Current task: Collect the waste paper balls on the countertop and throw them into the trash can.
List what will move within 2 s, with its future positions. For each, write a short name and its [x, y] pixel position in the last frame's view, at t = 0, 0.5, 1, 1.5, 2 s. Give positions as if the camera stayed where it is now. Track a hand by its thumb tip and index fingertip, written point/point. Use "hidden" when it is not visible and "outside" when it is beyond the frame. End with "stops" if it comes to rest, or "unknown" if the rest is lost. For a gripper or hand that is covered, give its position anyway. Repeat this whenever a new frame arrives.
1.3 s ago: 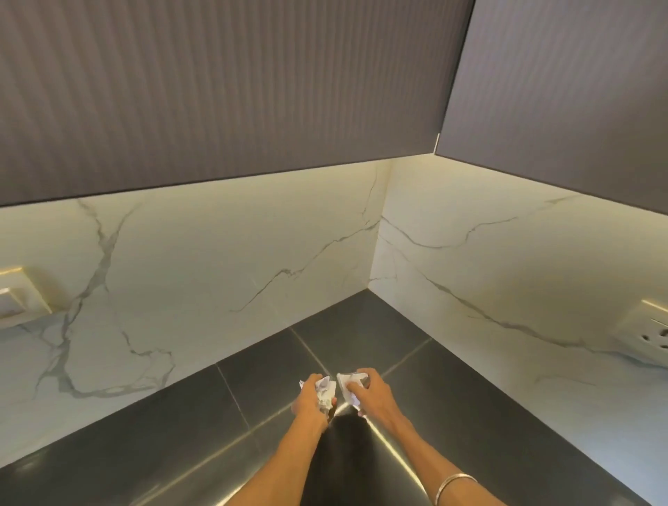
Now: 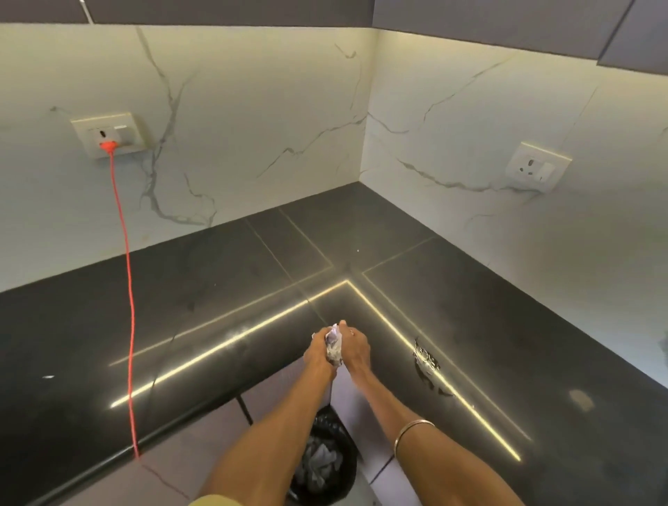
crumpled white paper balls: [334, 344] [317, 388] [315, 420] [317, 469] [315, 464]
left hand: [333, 328]/[334, 335] [311, 372]/[316, 378] [315, 402]/[316, 407] [309, 451]/[312, 460] [300, 447]/[306, 454]
right hand: [340, 325]/[328, 337] [329, 366]/[314, 383] [326, 398]/[311, 416] [326, 449]/[324, 456] [324, 456]/[322, 462]

